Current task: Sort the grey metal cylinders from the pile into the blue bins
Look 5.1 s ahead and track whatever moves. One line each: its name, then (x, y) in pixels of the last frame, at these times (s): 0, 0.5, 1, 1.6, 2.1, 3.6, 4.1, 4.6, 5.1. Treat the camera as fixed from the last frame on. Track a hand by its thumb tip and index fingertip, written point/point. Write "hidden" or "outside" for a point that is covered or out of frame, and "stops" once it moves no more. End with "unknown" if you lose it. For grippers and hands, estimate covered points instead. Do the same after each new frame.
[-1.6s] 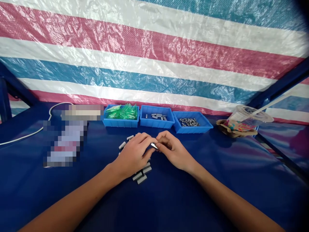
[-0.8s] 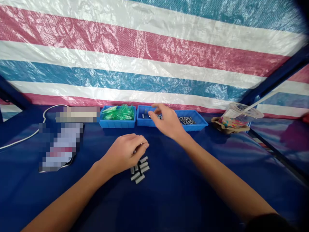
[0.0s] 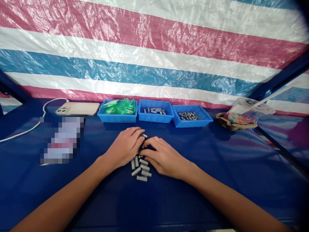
grey metal cylinder: (144, 136) (144, 136) (147, 136) (146, 136) (146, 136) (151, 134) (146, 135) stops
left hand: (142, 136)/(145, 131) (145, 139)/(151, 131) (147, 136)/(147, 145) (149, 139)/(151, 140) (153, 151)/(145, 151) (148, 140)/(151, 137) (147, 146)/(144, 147) (144, 144)/(143, 146) (144, 140)/(145, 142)
right hand: (146, 157)/(140, 155) (153, 140)/(153, 146) (152, 146)/(151, 140) (155, 145)/(152, 138) (190, 113)/(193, 109) (157, 135)/(156, 134) (149, 144)/(148, 141) (148, 151)/(148, 149) (148, 143)/(150, 146)

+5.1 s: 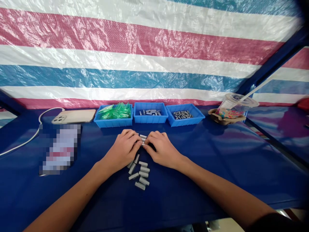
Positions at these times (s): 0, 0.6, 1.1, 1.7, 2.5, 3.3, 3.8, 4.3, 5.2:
grey metal cylinder: (143, 137) (142, 139) (143, 128) hidden hidden hidden hidden hidden hidden
grey metal cylinder: hidden hidden hidden (138, 138) (139, 136) (145, 132) hidden hidden hidden
grey metal cylinder: hidden hidden hidden hidden hidden hidden (146, 145) (142, 143) (142, 135)
left hand: (141, 142)/(142, 144) (142, 140)/(144, 140) (138, 134)/(140, 132) (135, 141)/(140, 137) (136, 136)/(139, 136) (141, 137)/(142, 140) (145, 147)/(144, 147) (138, 140)/(141, 143) (140, 137)/(141, 137)
right hand: (145, 144)/(147, 148) (148, 141)/(145, 141) (147, 128)/(146, 128) (143, 141)/(140, 135) (144, 143)/(141, 135) (150, 135)/(149, 132) (161, 116)/(162, 109) (144, 144)/(144, 143) (145, 139)/(143, 136)

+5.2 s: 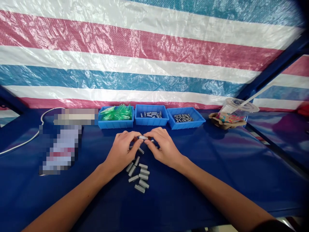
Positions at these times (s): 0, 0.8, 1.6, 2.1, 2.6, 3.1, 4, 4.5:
grey metal cylinder: hidden (141, 147) (136, 144) (140, 141) (145, 138) (142, 138) hidden hidden
left hand: (141, 139)/(142, 139) (138, 144)/(141, 147) (137, 143)/(138, 141) (137, 140)/(140, 131) (141, 139)/(142, 137) (142, 141)/(143, 140) (122, 142)/(125, 143) (143, 143)/(144, 147)
right hand: (145, 141)/(143, 138) (158, 132)/(156, 128) (144, 147)/(142, 143) (148, 139)/(142, 136) (146, 141)/(148, 137) (145, 144)/(143, 139) (160, 139)/(158, 141) (147, 149)/(143, 144)

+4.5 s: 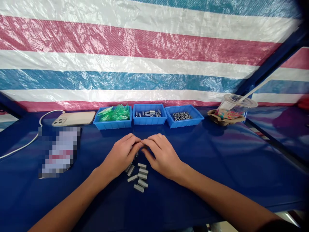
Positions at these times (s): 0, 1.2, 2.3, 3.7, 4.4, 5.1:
grey metal cylinder: hidden (146, 146) (157, 111) hidden hidden hidden
grey metal cylinder: hidden hidden hidden (144, 145) (138, 133) hidden
left hand: (141, 142)/(143, 146) (142, 149)/(148, 143) (140, 143)/(142, 140) (141, 144)/(140, 151) (135, 135)/(137, 137) (125, 144)/(124, 146)
right hand: (145, 149)/(141, 144) (149, 149)/(150, 152) (159, 116)/(158, 111) (146, 149)/(141, 146) (149, 136)/(145, 130) (170, 114)/(166, 107)

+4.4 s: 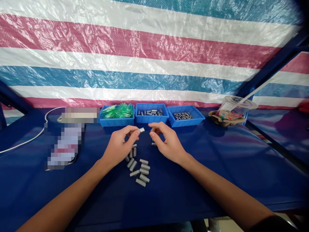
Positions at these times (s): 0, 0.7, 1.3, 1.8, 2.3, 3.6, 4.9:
grey metal cylinder: hidden hidden (136, 140) (141, 134) (145, 136) hidden hidden
left hand: (139, 132)/(139, 134) (128, 141)/(127, 143) (136, 141)/(135, 141) (145, 134)/(147, 127) (142, 134)/(143, 140) (162, 169)/(158, 138) (141, 132)/(144, 135)
right hand: (152, 133)/(148, 127) (172, 113)/(168, 106) (153, 134)/(144, 132) (145, 140)/(141, 138) (145, 141)/(144, 136) (153, 134)/(149, 134) (151, 143)/(150, 141)

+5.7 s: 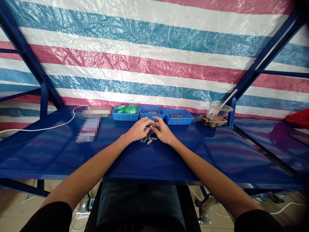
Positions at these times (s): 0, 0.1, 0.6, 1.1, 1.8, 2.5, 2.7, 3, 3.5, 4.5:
left hand: (150, 127)/(155, 125) (151, 127)/(155, 127) (151, 122)/(151, 124) (151, 120)/(151, 126) (147, 126)/(149, 127) (146, 125)/(149, 122) (149, 124)/(152, 120) (149, 122)/(151, 120) (145, 116)/(147, 122) (145, 125)/(147, 126)
right hand: (153, 128)/(152, 118) (153, 127)/(152, 118) (154, 126)/(152, 124) (153, 126)/(151, 125) (153, 117)/(153, 112) (150, 130)/(150, 128) (152, 121)/(154, 122) (150, 120)/(151, 122) (150, 121)/(148, 120) (162, 113)/(159, 109)

